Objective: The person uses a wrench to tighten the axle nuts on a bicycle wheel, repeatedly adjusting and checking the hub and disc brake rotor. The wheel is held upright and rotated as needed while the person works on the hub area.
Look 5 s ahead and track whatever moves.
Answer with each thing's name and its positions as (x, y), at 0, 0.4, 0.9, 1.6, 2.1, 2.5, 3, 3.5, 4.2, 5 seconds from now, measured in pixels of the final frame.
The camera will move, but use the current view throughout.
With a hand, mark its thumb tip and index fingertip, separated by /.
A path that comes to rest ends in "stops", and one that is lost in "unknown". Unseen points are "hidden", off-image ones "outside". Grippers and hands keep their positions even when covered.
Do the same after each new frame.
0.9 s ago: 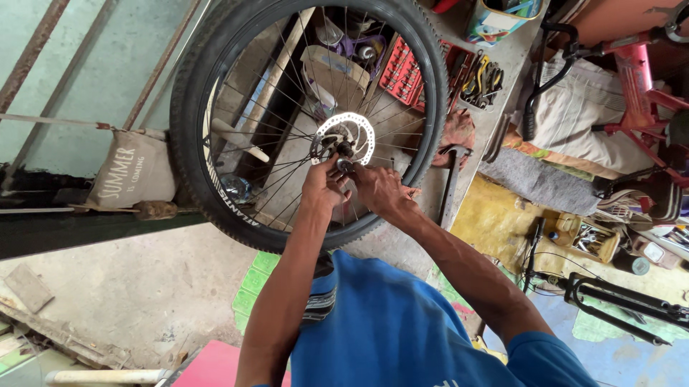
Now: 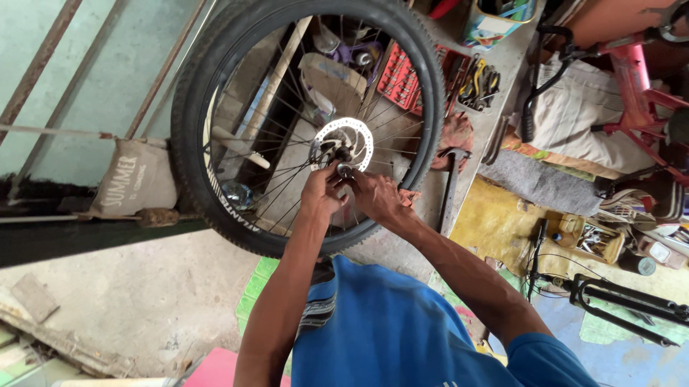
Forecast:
bicycle wheel with black tire and disc rotor: (334, 142) (333, 142) (330, 145) (327, 148) (320, 159) (318, 182) hidden hidden (331, 152) (334, 146)
small silver wrench: (356, 175) (350, 175) (356, 193) (433, 207) (421, 208) stops
black-handled screwdriver: hidden hidden hidden hidden hidden hidden hidden (450, 83) (453, 209) (402, 218)
left hand: (336, 154)/(341, 158) (331, 157)/(337, 160) (342, 171)/(349, 175) (368, 207)/(371, 210) (365, 222)/(367, 226) (355, 237)/(356, 239) unknown
right hand: (349, 182)/(348, 174) (346, 176)/(347, 179) (352, 187)/(357, 190) (432, 192)/(423, 202) (446, 147)/(446, 142) (457, 59)/(463, 54) (448, 60)/(462, 57) (449, 47)/(463, 58) (466, 204)/(450, 199) (416, 223)/(409, 226)

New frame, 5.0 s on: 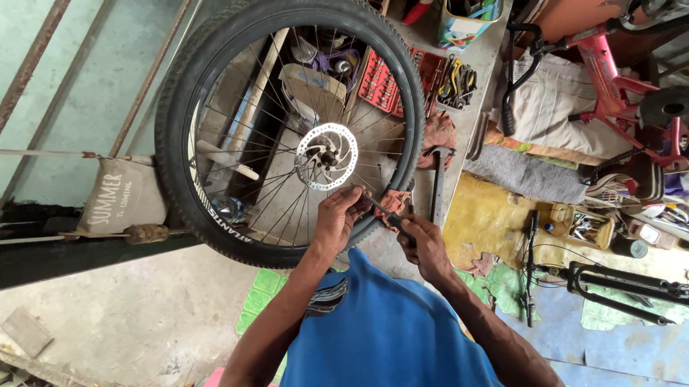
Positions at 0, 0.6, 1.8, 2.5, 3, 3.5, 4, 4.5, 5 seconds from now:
black-handled screwdriver: (392, 218) (384, 222) (363, 184) (362, 176) stops
left hand: (357, 190)/(361, 189) (355, 194)/(360, 191) (349, 169)/(357, 167) (336, 161)/(345, 155) (346, 156)/(350, 157) (343, 159)/(351, 157) (347, 159)/(353, 156) (348, 160)/(352, 160) (344, 158)/(348, 155)
right hand: (406, 222)/(399, 225) (394, 217)/(378, 232) (369, 189)/(372, 196) (366, 183)/(369, 175) (359, 177)/(366, 169) (361, 181)/(367, 173) (361, 177)/(370, 177) (360, 177)/(373, 181) (360, 175)/(365, 171)

